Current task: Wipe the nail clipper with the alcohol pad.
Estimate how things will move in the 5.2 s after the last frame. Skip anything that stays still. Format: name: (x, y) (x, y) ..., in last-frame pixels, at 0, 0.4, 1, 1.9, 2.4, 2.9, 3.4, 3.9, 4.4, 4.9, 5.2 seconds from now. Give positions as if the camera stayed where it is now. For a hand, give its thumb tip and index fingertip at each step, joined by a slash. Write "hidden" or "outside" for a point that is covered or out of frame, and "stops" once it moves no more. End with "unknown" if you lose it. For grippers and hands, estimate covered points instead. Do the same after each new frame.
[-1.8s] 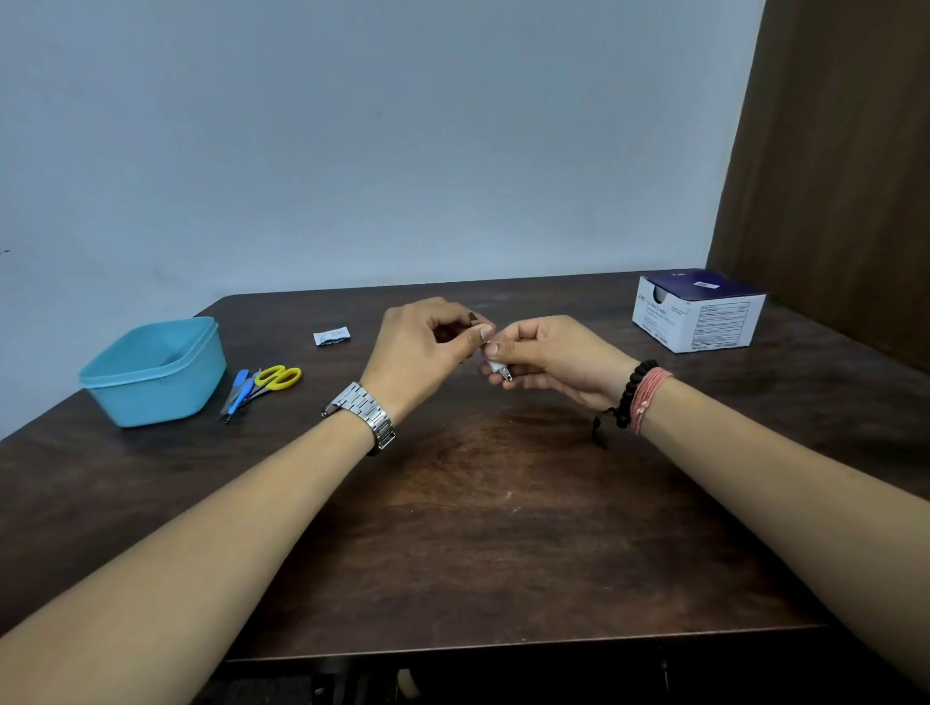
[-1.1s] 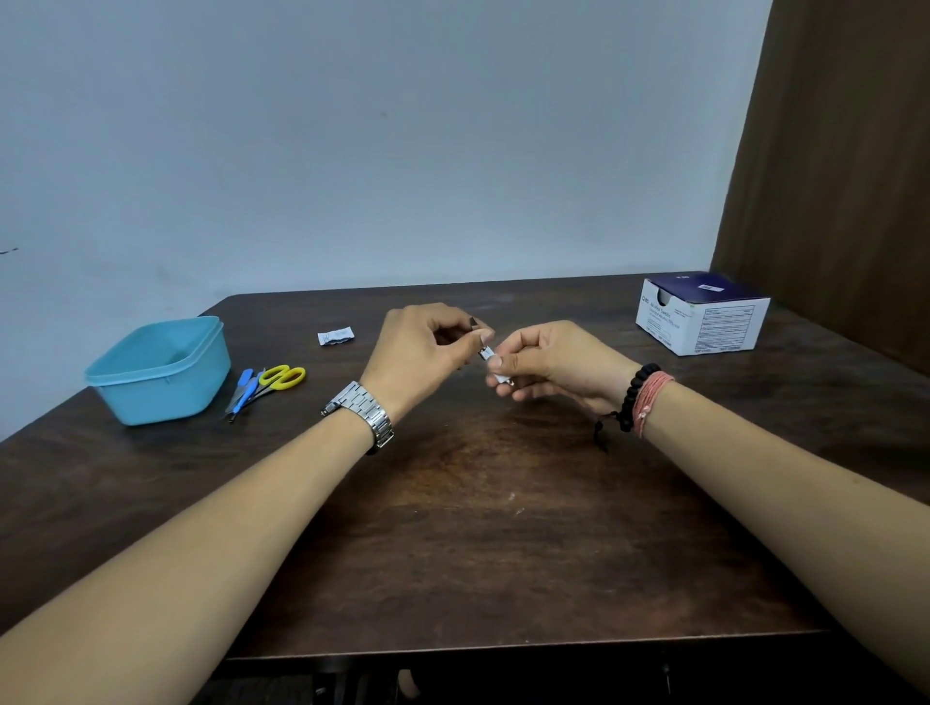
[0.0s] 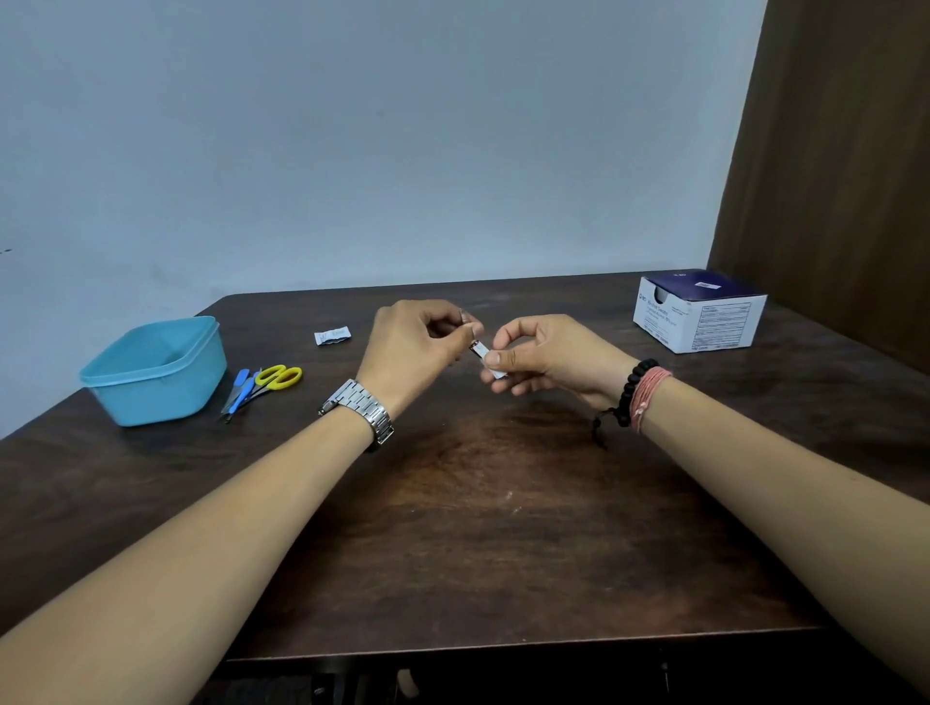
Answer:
metal nail clipper: (482, 353) (487, 359) (481, 350) (472, 330) (490, 348) (500, 348) (494, 343) (491, 328) (480, 325) (493, 336) (488, 338)
white alcohol pad: (497, 374) (498, 374) (495, 372) (507, 329) (489, 326) (500, 321) (501, 320) (524, 290) (493, 316) (506, 322) (499, 328)
left hand: (478, 324)/(477, 329) (485, 332)/(482, 336) (475, 323)/(470, 335) (471, 335)/(484, 322) (494, 354)/(491, 338) (498, 348)/(507, 351) (487, 344)/(504, 344) (486, 333)/(499, 333) (478, 337)/(480, 327) (482, 344)/(489, 332) (477, 346)/(486, 334)
right hand: (483, 357)/(495, 348) (483, 357)/(500, 346) (483, 356)/(499, 341) (505, 330)/(507, 321) (495, 330)/(496, 319) (496, 327)/(498, 325) (495, 329)/(502, 327) (516, 296)/(516, 292) (498, 313)/(499, 310) (508, 319)/(513, 318) (501, 325)/(508, 324)

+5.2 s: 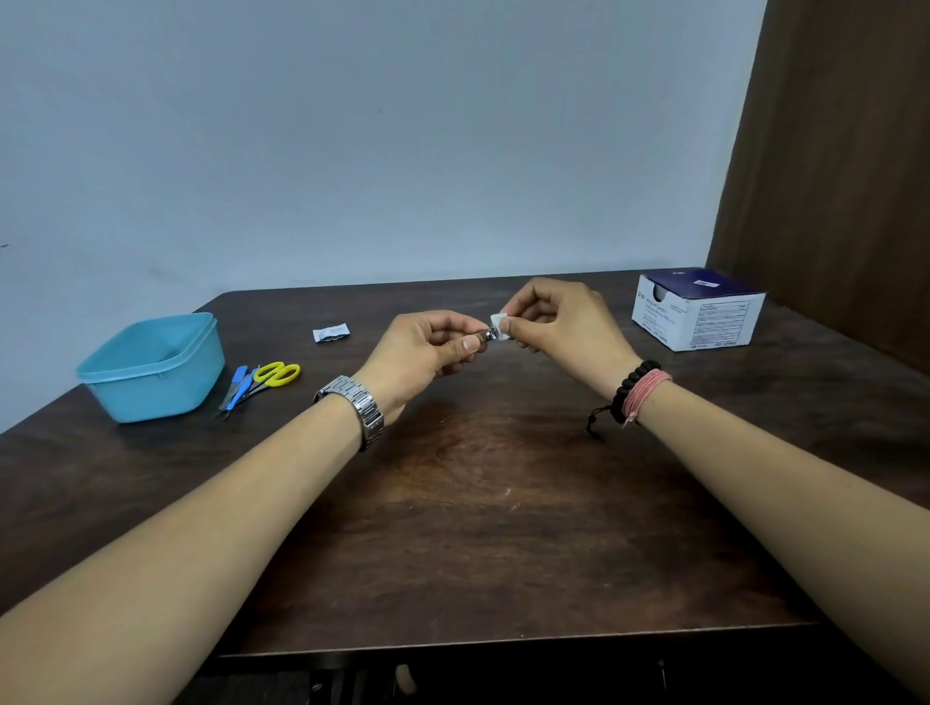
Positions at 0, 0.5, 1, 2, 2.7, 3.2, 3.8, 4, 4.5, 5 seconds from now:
white alcohol pad: (498, 326) (508, 334) (502, 332) (501, 335) (505, 342) (520, 333) (503, 329) (493, 330) (490, 342) (484, 346)
left hand: (477, 343)/(486, 332) (476, 343)/(490, 335) (477, 331)/(487, 328) (474, 327)/(489, 324) (471, 325)/(488, 322) (469, 322)/(477, 318) (477, 328)/(477, 323) (478, 340)/(476, 322) (473, 329)/(476, 315) (478, 325)/(474, 323)
right hand: (501, 322)/(508, 322) (507, 331)/(513, 329) (501, 335)/(500, 320) (499, 340)/(493, 316) (497, 339)/(491, 316) (521, 335)/(497, 318) (503, 327)/(497, 319) (497, 328)/(500, 323) (489, 338)/(499, 331) (481, 336)/(491, 325)

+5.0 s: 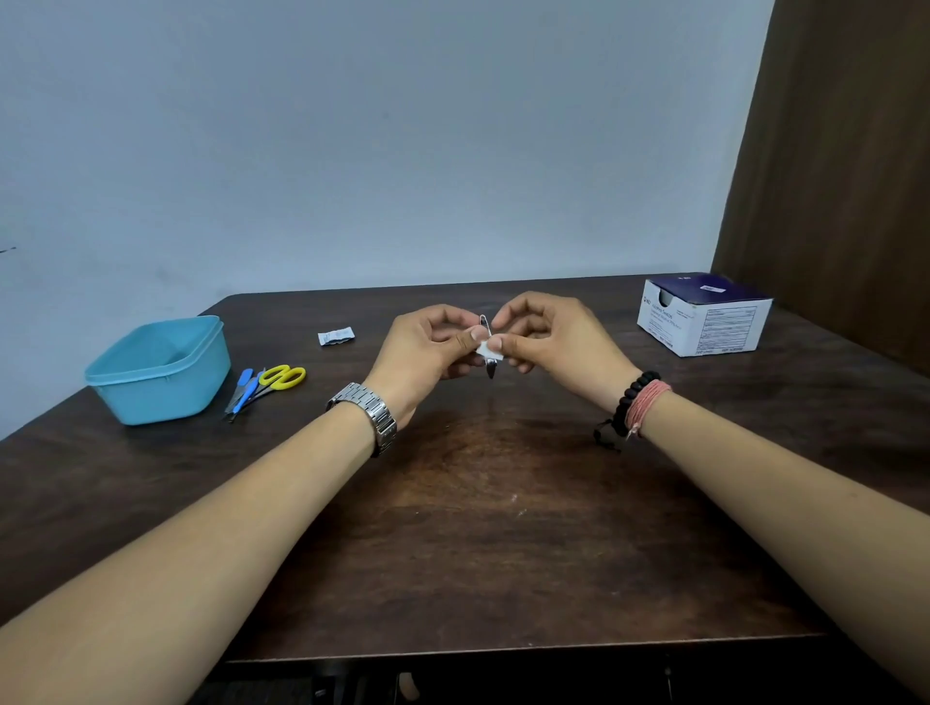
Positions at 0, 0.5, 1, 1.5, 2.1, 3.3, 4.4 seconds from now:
metal nail clipper: (488, 346) (507, 357) (503, 344) (493, 340) (491, 326) (485, 340) (479, 337)
white alcohol pad: (490, 350) (501, 325) (512, 315) (490, 324) (475, 330) (495, 345) (504, 344)
left hand: (485, 330)/(481, 328) (507, 358)/(507, 323) (502, 347)/(507, 322) (490, 342)/(490, 316) (494, 337)/(492, 308) (477, 323)/(486, 315) (464, 313)/(469, 307)
right hand: (487, 341)/(497, 330) (505, 317)/(510, 310) (517, 308)/(518, 299) (497, 328)/(491, 321) (488, 358)/(477, 330) (496, 351)/(497, 346) (502, 357)/(495, 346)

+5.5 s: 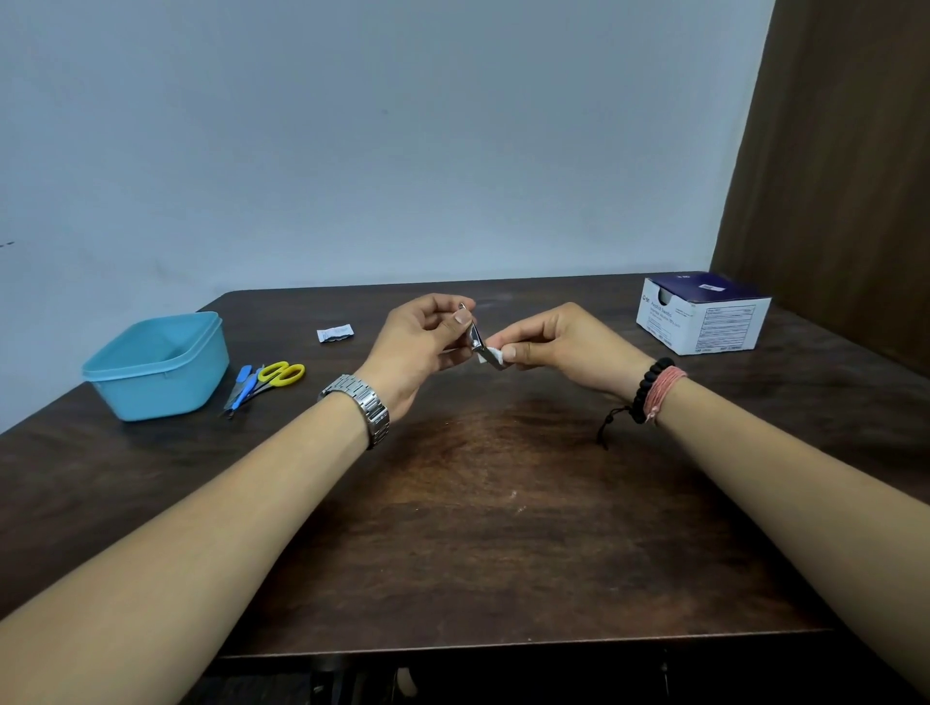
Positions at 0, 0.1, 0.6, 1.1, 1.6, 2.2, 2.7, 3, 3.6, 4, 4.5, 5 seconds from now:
metal nail clipper: (481, 343) (482, 345) (476, 330) (477, 331) (477, 325) (480, 331) (499, 323) (488, 313) (484, 321) (477, 323) (471, 324) (482, 324)
white alcohol pad: (494, 355) (493, 357) (495, 363) (492, 349) (494, 349) (496, 353) (502, 332) (501, 332) (514, 299) (493, 325) stops
left hand: (469, 314)/(475, 308) (470, 315)/(478, 309) (460, 307)/(467, 301) (463, 310)/(468, 307) (459, 305)/(463, 302) (469, 316)/(475, 313) (492, 323)/(503, 310) (478, 311)/(485, 305) (473, 334)/(480, 320) (476, 332)/(483, 323) (473, 319)/(476, 301) (476, 323)/(485, 303)
right hand: (500, 354)/(485, 344) (497, 352)/(486, 347) (492, 356)/(493, 361) (492, 348)/(490, 348) (491, 349)/(495, 352) (488, 344)/(489, 348) (500, 327)/(493, 336) (501, 326)/(494, 335) (515, 298)/(514, 299) (494, 326)/(495, 321) stops

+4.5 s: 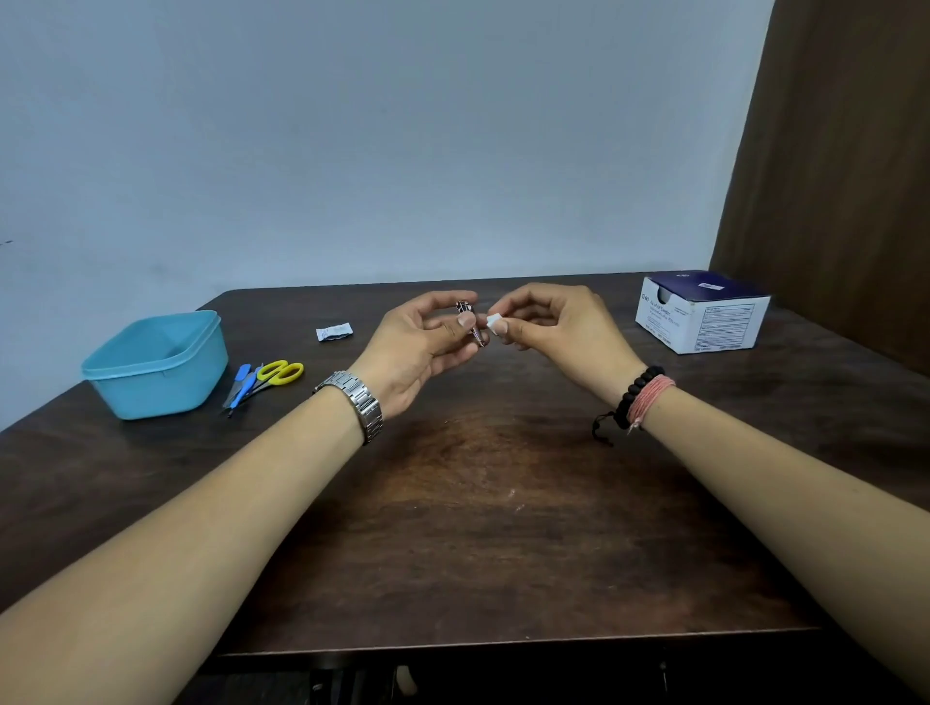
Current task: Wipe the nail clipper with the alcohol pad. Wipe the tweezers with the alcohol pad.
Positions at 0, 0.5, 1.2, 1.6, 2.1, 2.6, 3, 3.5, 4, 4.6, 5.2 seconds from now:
metal nail clipper: (471, 323) (482, 323) (480, 318) (484, 320) (475, 328) (474, 324) (480, 328) (448, 303) (198, 272) hidden hidden
white alcohol pad: (496, 323) (495, 327) (492, 334) (491, 332) (485, 345) (489, 342) (491, 340) (497, 318) (485, 333) (483, 340) (492, 342)
left hand: (472, 318)/(476, 300) (476, 321)/(485, 301) (481, 325)/(488, 303) (483, 320)/(488, 303) (479, 313)/(467, 316) (484, 326)/(476, 325) (479, 319)/(473, 316) (451, 296)/(443, 286) (210, 266)/(207, 252) (150, 343)/(181, 358) (265, 340)/(259, 339)
right hand: (494, 324)/(495, 319) (499, 323)/(498, 323) (494, 330)/(493, 332) (494, 330)/(491, 336) (486, 340)/(486, 345) (482, 340)/(488, 340) (487, 338)/(497, 338) (496, 317)/(498, 309) (485, 337)/(476, 327) (490, 343)/(471, 334) (491, 341)/(476, 341)

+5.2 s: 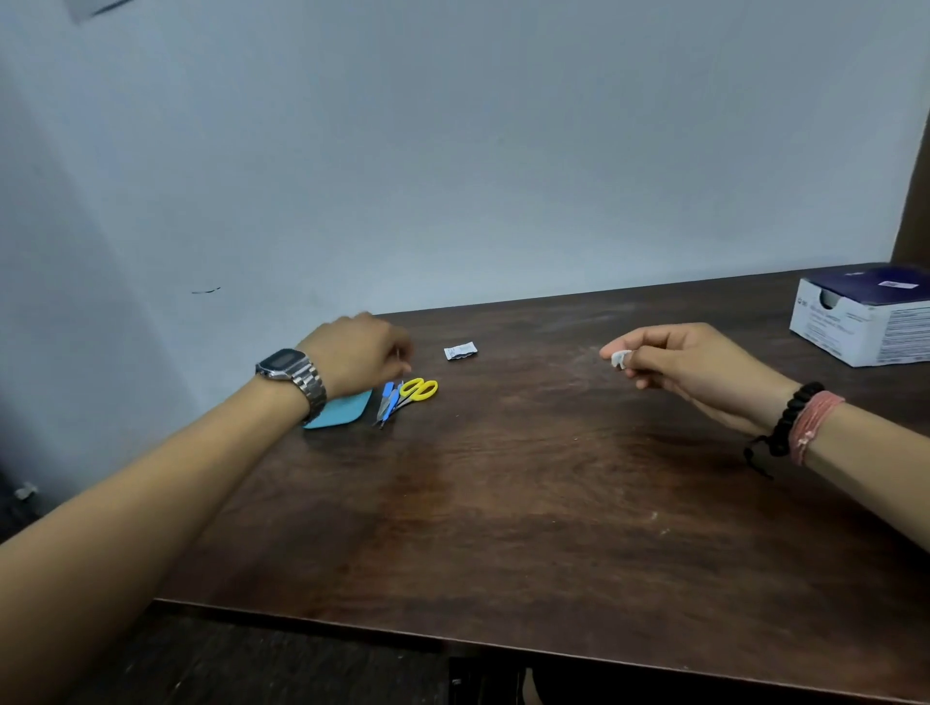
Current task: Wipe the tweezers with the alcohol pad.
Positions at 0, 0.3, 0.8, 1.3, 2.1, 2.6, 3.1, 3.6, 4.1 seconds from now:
white alcohol pad: (620, 359) (615, 354) (620, 358) (620, 358) (621, 355) (630, 352) (639, 368) (615, 352) (638, 329)
metal tweezers: (382, 408) hidden hidden hidden (409, 372) (532, 369) (626, 378) (601, 346) (629, 342)
left hand: (409, 361)/(404, 360) (419, 402)/(398, 389) (382, 390)/(385, 382) (385, 394)/(382, 380) (394, 379)/(396, 360) (508, 363)/(522, 358) (598, 356)/(611, 358) (570, 335)/(584, 337) (609, 352)/(619, 355)
right hand: (619, 357)/(603, 358) (618, 353)/(600, 351) (618, 359)/(606, 353) (617, 356)/(606, 355) (619, 353)/(610, 349) (635, 348)/(622, 348) (641, 353)/(631, 362) (637, 353)/(610, 343) (636, 334)/(629, 326)

